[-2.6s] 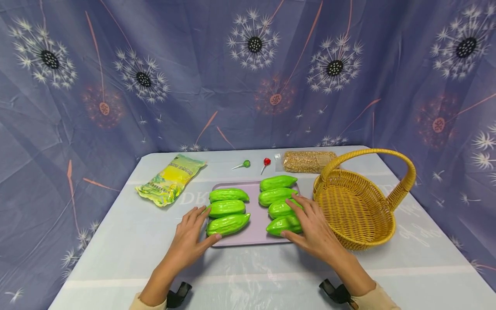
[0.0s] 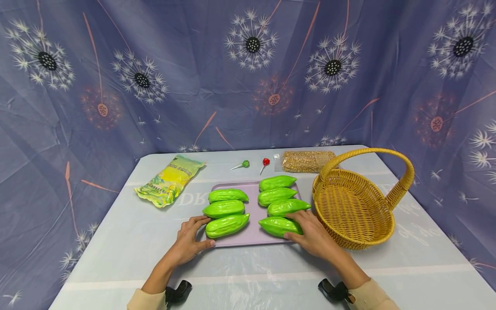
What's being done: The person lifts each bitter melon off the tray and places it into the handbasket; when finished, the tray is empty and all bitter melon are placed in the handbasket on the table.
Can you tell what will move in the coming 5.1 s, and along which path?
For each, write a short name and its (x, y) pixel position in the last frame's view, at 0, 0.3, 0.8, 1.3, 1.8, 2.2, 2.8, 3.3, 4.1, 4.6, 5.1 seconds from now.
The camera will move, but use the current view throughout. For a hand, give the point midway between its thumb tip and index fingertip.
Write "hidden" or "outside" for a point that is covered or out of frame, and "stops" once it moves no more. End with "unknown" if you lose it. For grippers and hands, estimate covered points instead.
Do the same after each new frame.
green bitter melon: (281, 226) (280, 226) (280, 226) (282, 226) (299, 214) (321, 204) (346, 192) (350, 182) (344, 177) (341, 181) (338, 186)
right hand: (287, 228) (286, 227) (286, 225) (288, 226) (305, 216) (329, 206) (355, 194) (358, 182) (350, 178) (347, 181) (346, 186)

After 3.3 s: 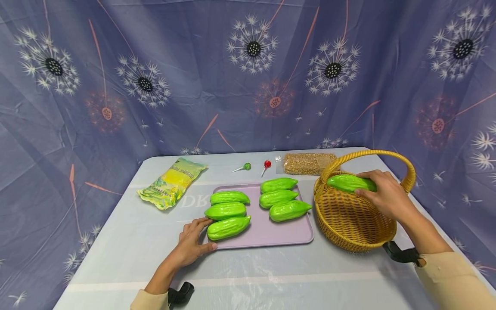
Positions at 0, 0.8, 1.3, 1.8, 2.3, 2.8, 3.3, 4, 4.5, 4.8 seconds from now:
green bitter melon: (350, 183) (345, 179) (342, 183) (339, 188) (338, 189) (339, 188) (339, 188) (341, 195) (339, 190) (339, 189)
right hand: (359, 184) (351, 179) (348, 183) (347, 188) stops

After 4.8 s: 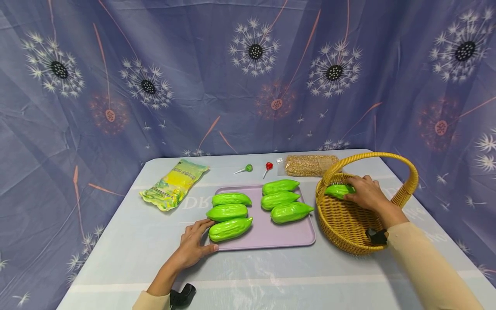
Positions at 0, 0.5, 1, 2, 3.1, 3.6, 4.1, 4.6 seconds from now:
green bitter melon: (291, 213) (291, 213) (291, 213) (291, 213) (291, 213) (288, 213) (286, 215) (283, 219)
right hand: (346, 190) (349, 184) (349, 189) (315, 216) (288, 218) (287, 216) (286, 219) (284, 221)

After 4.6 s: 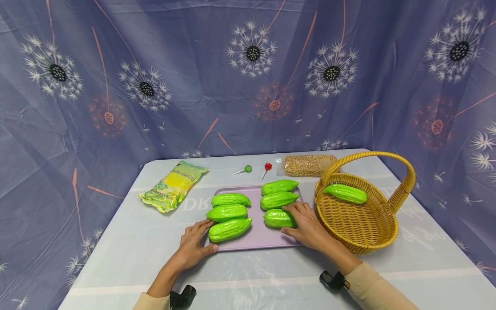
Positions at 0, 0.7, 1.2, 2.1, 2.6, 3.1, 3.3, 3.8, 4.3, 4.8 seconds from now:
green bitter melon: (282, 219) (280, 222) (280, 223) (295, 212) (314, 205) (332, 200) (338, 198) (347, 196) (346, 189) (345, 187)
right hand: (283, 221) (281, 223) (282, 223) (299, 214) (318, 205) (338, 201) (344, 199) (354, 196) (353, 189) (348, 185)

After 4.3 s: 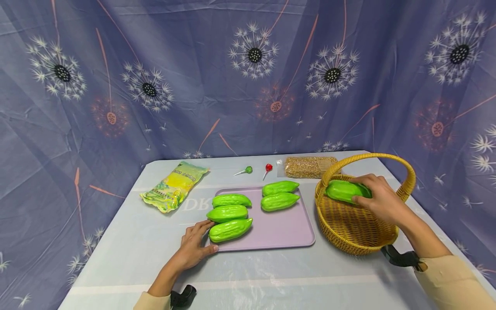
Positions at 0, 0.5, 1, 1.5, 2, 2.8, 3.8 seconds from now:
green bitter melon: (346, 190) (345, 188) (342, 192) (340, 198) (338, 200) (337, 202) (342, 204)
right hand: (354, 190) (348, 186) (345, 191) (343, 198) (342, 201) (342, 204) (341, 195)

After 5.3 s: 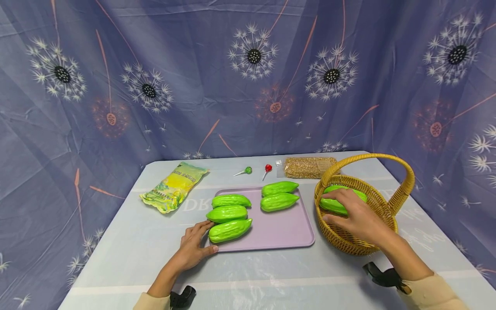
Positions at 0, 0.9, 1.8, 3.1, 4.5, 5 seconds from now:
right hand: (325, 210) (293, 217) (281, 207) (275, 203) stops

